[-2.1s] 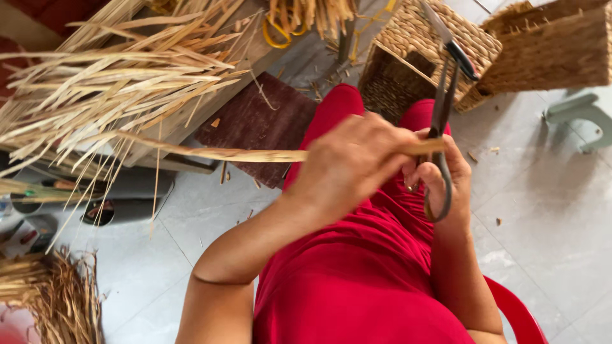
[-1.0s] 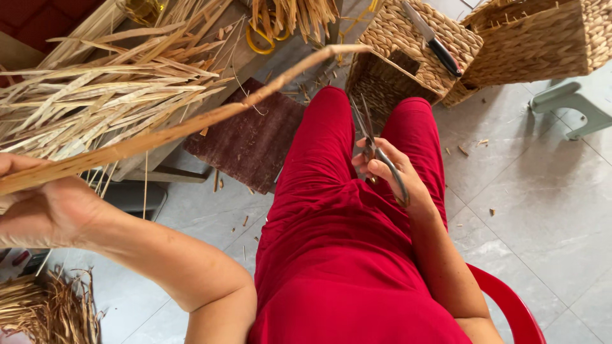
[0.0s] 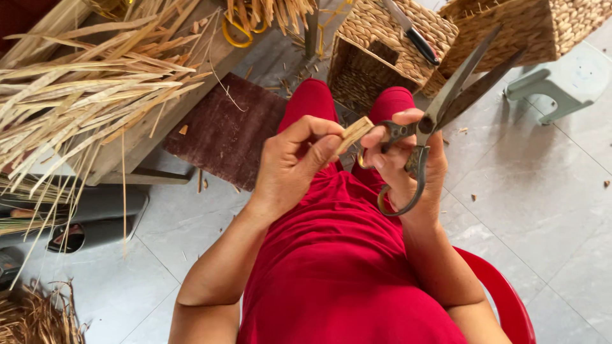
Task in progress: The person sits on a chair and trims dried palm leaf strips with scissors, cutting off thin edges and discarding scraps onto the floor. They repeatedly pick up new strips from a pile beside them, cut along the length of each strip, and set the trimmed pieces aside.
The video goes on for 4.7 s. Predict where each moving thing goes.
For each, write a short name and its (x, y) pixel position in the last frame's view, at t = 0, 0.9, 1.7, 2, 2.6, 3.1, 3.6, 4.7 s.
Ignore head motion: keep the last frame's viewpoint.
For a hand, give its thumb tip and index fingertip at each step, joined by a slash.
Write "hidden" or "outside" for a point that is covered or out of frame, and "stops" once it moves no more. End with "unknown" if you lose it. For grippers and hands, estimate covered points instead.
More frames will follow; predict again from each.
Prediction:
large metal scissors: (427, 124) (424, 117) (410, 118) (406, 116) (408, 114) (430, 122) (440, 132) (443, 125)
dried palm leaf strip: (350, 137) (373, 127) (374, 124) (372, 125) (369, 126) (375, 134) (381, 137) (377, 141)
left hand: (336, 135)/(342, 132) (369, 137)/(361, 131) (369, 138)/(362, 136) (366, 138)/(360, 136) (362, 139)/(356, 137) (374, 144)/(364, 133) (379, 146)/(374, 138) (379, 147)/(369, 141)
right hand: (376, 156)/(401, 117) (375, 142)/(402, 114) (372, 136)/(393, 118) (372, 134)/(390, 116) (370, 136)/(390, 113) (380, 138)/(407, 117) (383, 141)/(415, 122) (386, 143)/(411, 123)

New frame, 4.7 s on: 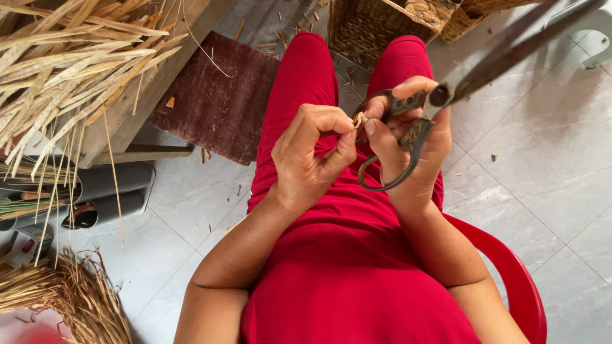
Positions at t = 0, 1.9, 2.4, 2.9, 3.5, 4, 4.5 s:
large metal scissors: (439, 97) (599, 84) outside (605, 62) (462, 71) (469, 68) (352, 109)
dried palm leaf strip: (359, 120) (272, 126) (283, 144) (279, 158) (366, 118) (377, 129) (328, 127)
right hand: (371, 121)/(400, 96) (579, 71)/(602, 65) (607, 86)/outside (554, 61)/(580, 47) (392, 117)/(420, 65) (393, 103)/(420, 75) (330, 151)/(352, 96)

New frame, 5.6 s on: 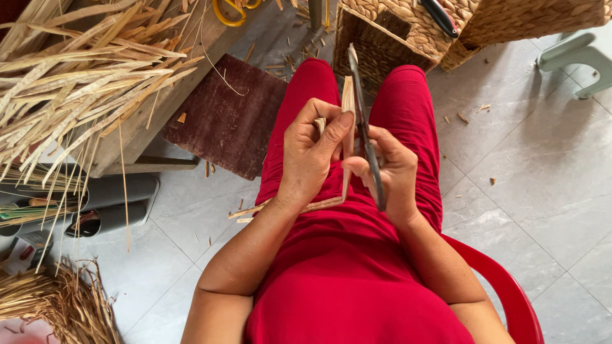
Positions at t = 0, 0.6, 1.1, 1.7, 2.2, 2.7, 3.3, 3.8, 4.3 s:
large metal scissors: (362, 124) (383, 123) (363, 137) (369, 133) (435, 97) (417, 92) (401, 130) (395, 132) (458, 121)
dried palm leaf strip: (347, 153) (353, 165) (346, 167) (358, 167) hidden hidden hidden hidden hidden
dried palm leaf strip: (320, 125) (318, 122) (314, 120) (322, 122) (176, 132) (73, 140) (209, 138) (362, 137) (374, 170)
right hand: (347, 162)/(354, 129) (361, 160)/(356, 132) (344, 166)/(350, 129) (351, 160)/(352, 139) (422, 110)/(409, 103) (400, 110)/(393, 103) (356, 151)/(377, 119) (358, 149)/(381, 118) (395, 146)/(419, 119)

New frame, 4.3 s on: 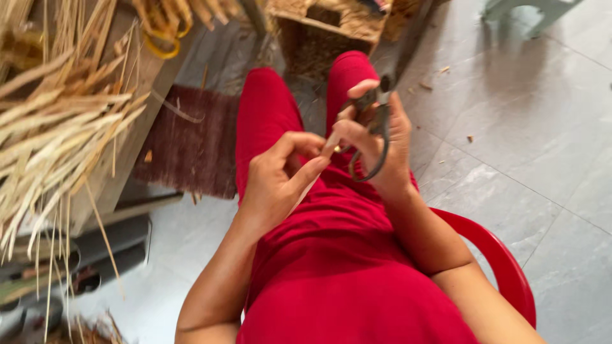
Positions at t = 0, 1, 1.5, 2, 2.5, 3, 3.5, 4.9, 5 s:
large metal scissors: (386, 88) (312, 124) (328, 114) (326, 111) (309, 129) (311, 129) (316, 129) (351, 71) (352, 73)
dried palm leaf strip: (327, 151) (296, 152) (300, 151) (304, 157) (301, 159) (304, 155) (304, 160) hidden hidden
left hand: (319, 158)/(317, 153) (289, 109)/(287, 111) (292, 114)/(290, 115) (291, 116)/(295, 108) (286, 112)/(286, 110) (288, 115)/(287, 114) (290, 116)/(289, 116) unknown
right hand: (338, 125)/(353, 94) (300, 163)/(307, 119) (310, 148)/(313, 119) (318, 151)/(304, 122) (300, 162)/(298, 126) (297, 166)/(300, 124) (306, 159)/(307, 131) (332, 88)/(336, 74) (334, 89)/(338, 75)

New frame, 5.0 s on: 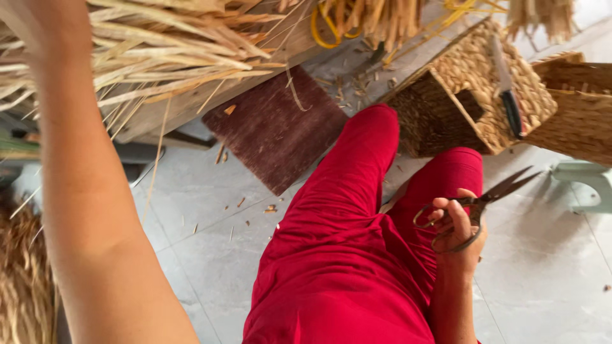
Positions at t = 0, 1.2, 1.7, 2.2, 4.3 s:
large metal scissors: (480, 203) (467, 183) (465, 196) (500, 275) (472, 231)
dried palm leaf strip: hidden hidden (276, 107) (495, 248) hidden
right hand: (454, 203)/(461, 191) (449, 189)/(448, 176) (450, 200)/(447, 187) (460, 306)/(491, 253) (464, 243)/(455, 221)

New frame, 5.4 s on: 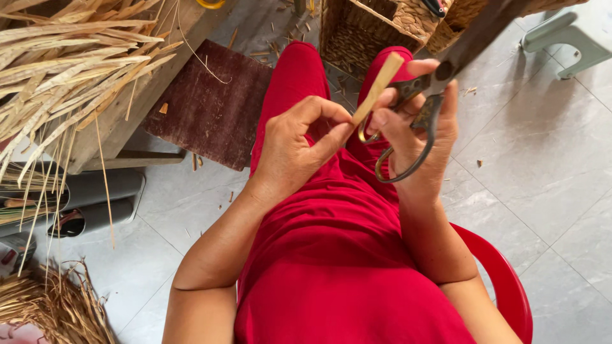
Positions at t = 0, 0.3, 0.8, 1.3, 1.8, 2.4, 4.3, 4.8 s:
large metal scissors: (443, 73) (414, 82) (412, 87) (408, 88) (391, 96) (398, 84) (428, 60) outside
dried palm leaf strip: (367, 103) (362, 100) (367, 103) (365, 102) (346, 127) (347, 109) (323, 99) (283, 113)
left hand: (349, 126)/(344, 119) (351, 117)/(346, 113) (355, 118)/(351, 113) (354, 122)/(345, 119) (347, 126)/(341, 124) (344, 126)/(336, 128) (283, 79)/(279, 84) unknown
right hand: (377, 111)/(414, 72) (358, 116)/(390, 84) (364, 114)/(394, 85) (363, 119)/(386, 94) (352, 127)/(376, 86) (353, 117)/(378, 87) (379, 82)/(407, 54) (584, 75)/outside

